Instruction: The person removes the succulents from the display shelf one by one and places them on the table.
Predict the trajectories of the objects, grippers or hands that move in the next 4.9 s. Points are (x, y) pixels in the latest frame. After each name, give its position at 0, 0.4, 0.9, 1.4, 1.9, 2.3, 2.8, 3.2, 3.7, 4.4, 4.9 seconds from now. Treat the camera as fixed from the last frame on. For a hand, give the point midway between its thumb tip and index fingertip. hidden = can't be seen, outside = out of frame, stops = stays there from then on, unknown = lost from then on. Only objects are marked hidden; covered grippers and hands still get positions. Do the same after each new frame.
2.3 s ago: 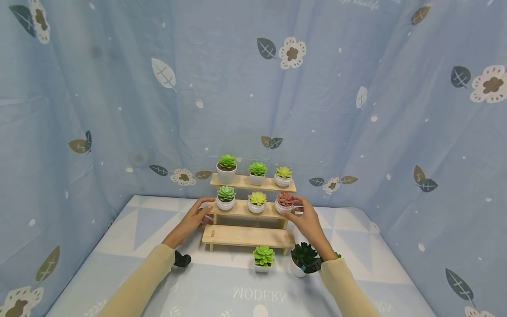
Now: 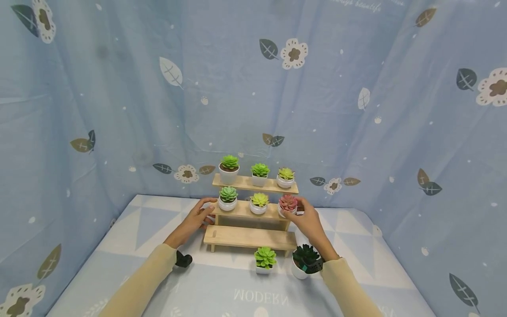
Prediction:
pink succulent in white pot: (288, 204) (286, 207) (283, 210) (276, 215) (266, 220) (259, 226) (248, 235) (242, 240) (235, 246) (227, 256) (227, 261)
right hand: (283, 204) (282, 206) (279, 209) (271, 214) (261, 221) (254, 225) (242, 234) (237, 239) (230, 245) (221, 257) (221, 262)

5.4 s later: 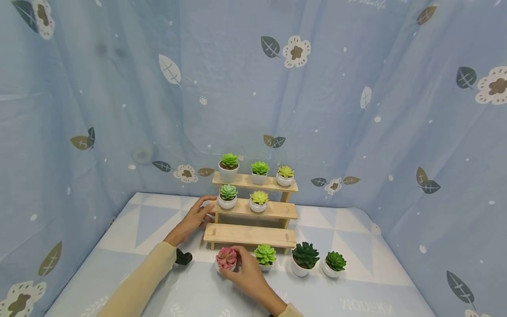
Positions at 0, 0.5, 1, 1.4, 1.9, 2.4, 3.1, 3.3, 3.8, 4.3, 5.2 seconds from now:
right hand: (220, 260) (223, 256) (223, 255) (225, 255) (228, 248) (242, 230) (260, 212) (261, 210) (262, 206) (259, 201) (257, 200)

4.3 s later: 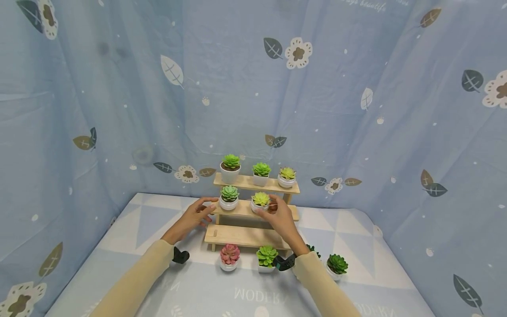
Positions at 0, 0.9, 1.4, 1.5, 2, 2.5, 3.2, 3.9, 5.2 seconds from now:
yellow-green succulent in round white pot: (261, 202) (260, 202) (260, 202) (261, 203) (256, 205) (244, 212) (230, 224) (213, 240) (197, 267)
right hand: (260, 202) (259, 201) (258, 202) (258, 202) (253, 206) (241, 212) (227, 223) (210, 239) (191, 269)

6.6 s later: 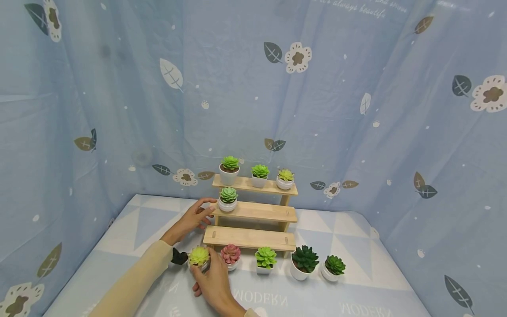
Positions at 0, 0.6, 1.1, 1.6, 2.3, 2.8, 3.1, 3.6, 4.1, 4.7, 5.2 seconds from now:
right hand: (193, 259) (195, 256) (199, 256) (205, 249) (235, 218) (241, 208) (237, 204) (230, 199) (224, 199) stops

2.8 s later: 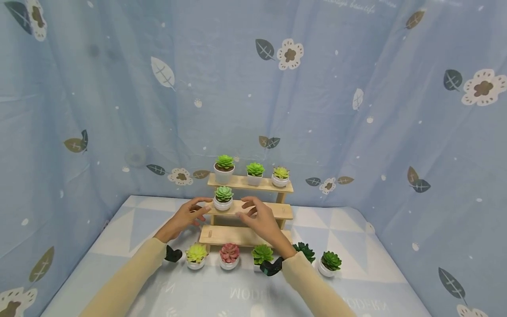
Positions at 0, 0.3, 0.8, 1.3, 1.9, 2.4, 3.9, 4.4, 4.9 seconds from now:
pale mint-green succulent in white pot: (223, 197) (223, 197) (223, 198) (223, 197) (223, 197) (223, 198) (221, 221) (216, 233) (214, 239)
right hand: (236, 207) (232, 203) (225, 198) (219, 198) (218, 197) (219, 197) (217, 220) (213, 232) (211, 239)

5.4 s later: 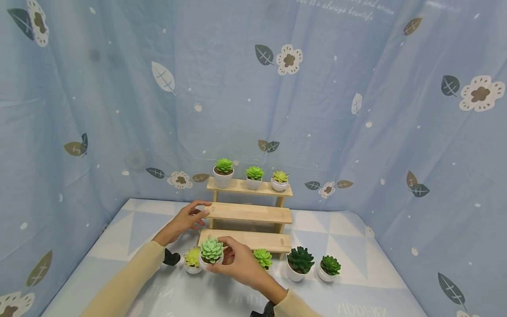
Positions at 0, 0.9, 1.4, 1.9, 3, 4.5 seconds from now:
pale mint-green succulent in white pot: (212, 253) (205, 273) (201, 284) (203, 285) stops
right hand: (208, 253) (201, 275) (198, 287) (198, 287) (201, 282) (256, 212)

